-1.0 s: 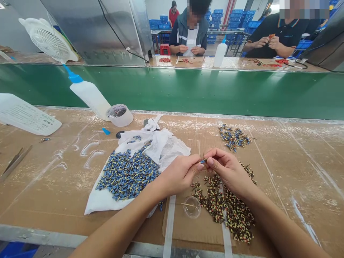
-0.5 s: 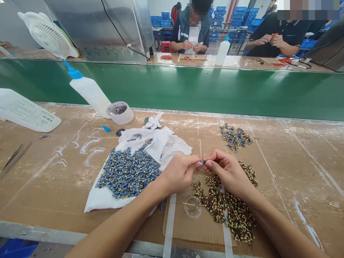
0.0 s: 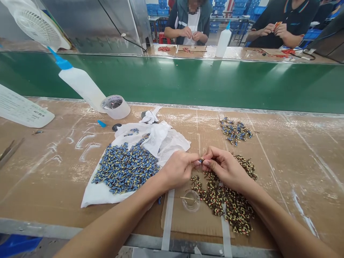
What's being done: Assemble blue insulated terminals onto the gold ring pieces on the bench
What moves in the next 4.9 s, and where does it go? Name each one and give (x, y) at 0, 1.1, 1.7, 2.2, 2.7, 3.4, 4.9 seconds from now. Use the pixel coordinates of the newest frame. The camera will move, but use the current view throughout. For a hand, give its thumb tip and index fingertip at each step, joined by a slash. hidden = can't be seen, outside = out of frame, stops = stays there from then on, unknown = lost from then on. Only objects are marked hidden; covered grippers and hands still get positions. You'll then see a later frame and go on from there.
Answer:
small blue and yellow terminal: (200, 161) (194, 151) (194, 153) (194, 155) (194, 158) hidden hidden
small gold and brown ring piece: (202, 161) (198, 151) (197, 152) (197, 153) (197, 157) hidden hidden
left hand: (195, 165)/(195, 173) (197, 152)/(192, 161) (196, 154)/(193, 165) (193, 155)/(192, 167) (193, 161)/(192, 170) (134, 145)/(134, 141) (161, 139)/(162, 144)
right hand: (203, 160)/(206, 167) (198, 152)/(200, 152) (199, 151)/(200, 156) (198, 154)/(198, 160) (198, 158)/(198, 166) (251, 121)/(247, 123) (217, 149)/(213, 152)

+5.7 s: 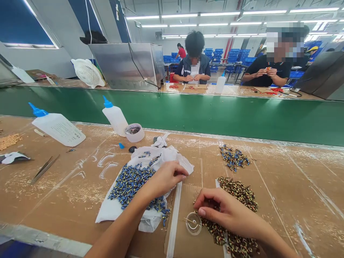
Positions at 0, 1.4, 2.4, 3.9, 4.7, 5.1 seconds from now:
thin wooden glue stick: (190, 221) hidden (196, 227) (208, 181) (208, 182) (202, 194)
small blue and yellow terminal: (187, 176) (191, 173) (198, 182) (205, 187) (204, 188) (203, 185)
left hand: (184, 176)/(190, 178) (188, 174)/(190, 178) (197, 182)/(199, 182) (205, 190)/(205, 189) (204, 190)/(205, 190) (201, 187)/(204, 188)
right hand: (200, 210)/(198, 212) (192, 225)/(186, 220) (197, 221)/(197, 227) (212, 179)/(210, 178) (211, 180)/(209, 183) (194, 224)/(193, 228)

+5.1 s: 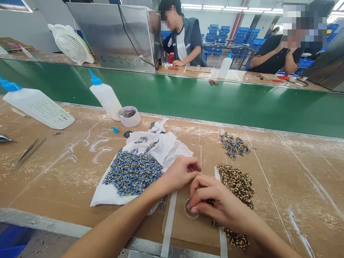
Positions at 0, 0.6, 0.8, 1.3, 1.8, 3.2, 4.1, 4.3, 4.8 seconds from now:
thin wooden glue stick: (200, 181) (189, 203) stops
small blue and yellow terminal: (200, 172) (197, 165) (196, 163) (195, 162) (195, 163) (196, 163) (195, 158) (197, 161) (199, 163)
small gold and brown ring piece: hidden hidden hidden hidden hidden (215, 152) (211, 154) (211, 156) (204, 161)
left hand: (199, 174)/(202, 175) (197, 167)/(197, 168) (197, 164)/(195, 166) (199, 163)/(194, 164) (199, 164)/(195, 165) (199, 165)/(197, 167) (196, 160)/(195, 164) (196, 162)/(195, 167) (198, 165)/(197, 171)
right hand: (191, 210)/(191, 214) (217, 165)/(214, 165) (215, 163)/(212, 163) (222, 159)/(220, 158) (216, 164)/(217, 164) (220, 153)/(215, 149) (211, 156)/(210, 155) (212, 158)/(210, 156) (206, 163)/(205, 162)

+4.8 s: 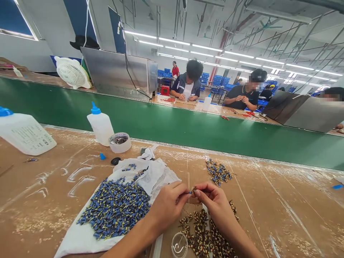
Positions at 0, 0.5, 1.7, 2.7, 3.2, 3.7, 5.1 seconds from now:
small blue and yellow terminal: (190, 192) (190, 193) (188, 192) (188, 191) (187, 191) (187, 191) (188, 199)
small gold and brown ring piece: (194, 189) (193, 191) (191, 190) (191, 189) (188, 194) (190, 190) (190, 197)
right hand: (196, 191)/(195, 190) (194, 194)/(194, 195) (191, 192)/(193, 193) (190, 191)/(192, 192) (189, 198)/(191, 200) (189, 191)/(192, 194) (191, 198)/(193, 206)

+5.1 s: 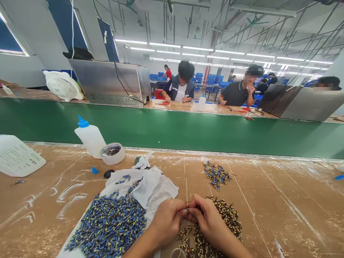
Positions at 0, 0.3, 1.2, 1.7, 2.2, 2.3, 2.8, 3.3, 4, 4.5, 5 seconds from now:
small blue and yellow terminal: hidden hidden hidden hidden hidden hidden (177, 191) (185, 199) (186, 202) stops
right hand: (190, 208)/(192, 217) (191, 208)/(190, 214) (227, 166)/(222, 167) (230, 166)/(226, 160) (228, 163)/(222, 164) (228, 164)/(222, 165) (225, 167)/(221, 168) (224, 168)/(220, 169) (198, 222)/(195, 218) unknown

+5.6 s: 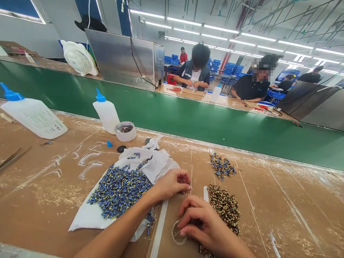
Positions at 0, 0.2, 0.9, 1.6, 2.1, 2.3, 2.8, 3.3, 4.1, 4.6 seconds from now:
thin wooden glue stick: (178, 232) (182, 227) (196, 206) (200, 187) (198, 188) (197, 188) (190, 204) (180, 225) hidden hidden
small blue and yellow terminal: (190, 187) (191, 185) (195, 192) (197, 194) (196, 194) (196, 194) (195, 193) (195, 189) (194, 188) (194, 180)
left hand: (191, 188)/(190, 187) (192, 189)/(190, 187) (196, 194)/(194, 191) (197, 196)/(196, 194) (196, 197)/(196, 195) (196, 197)/(195, 196) (195, 197)/(195, 195) (195, 192)/(194, 191) (194, 189)/(192, 187) (195, 182)/(194, 183)
right hand: (178, 232)/(179, 232) (176, 232)/(175, 236) (201, 195)/(199, 201) (206, 183)/(205, 187) (203, 185)/(202, 188) (202, 186)/(201, 190) (205, 199)/(204, 203) (202, 196)/(198, 192) (214, 181)/(212, 184) (210, 178)/(209, 179)

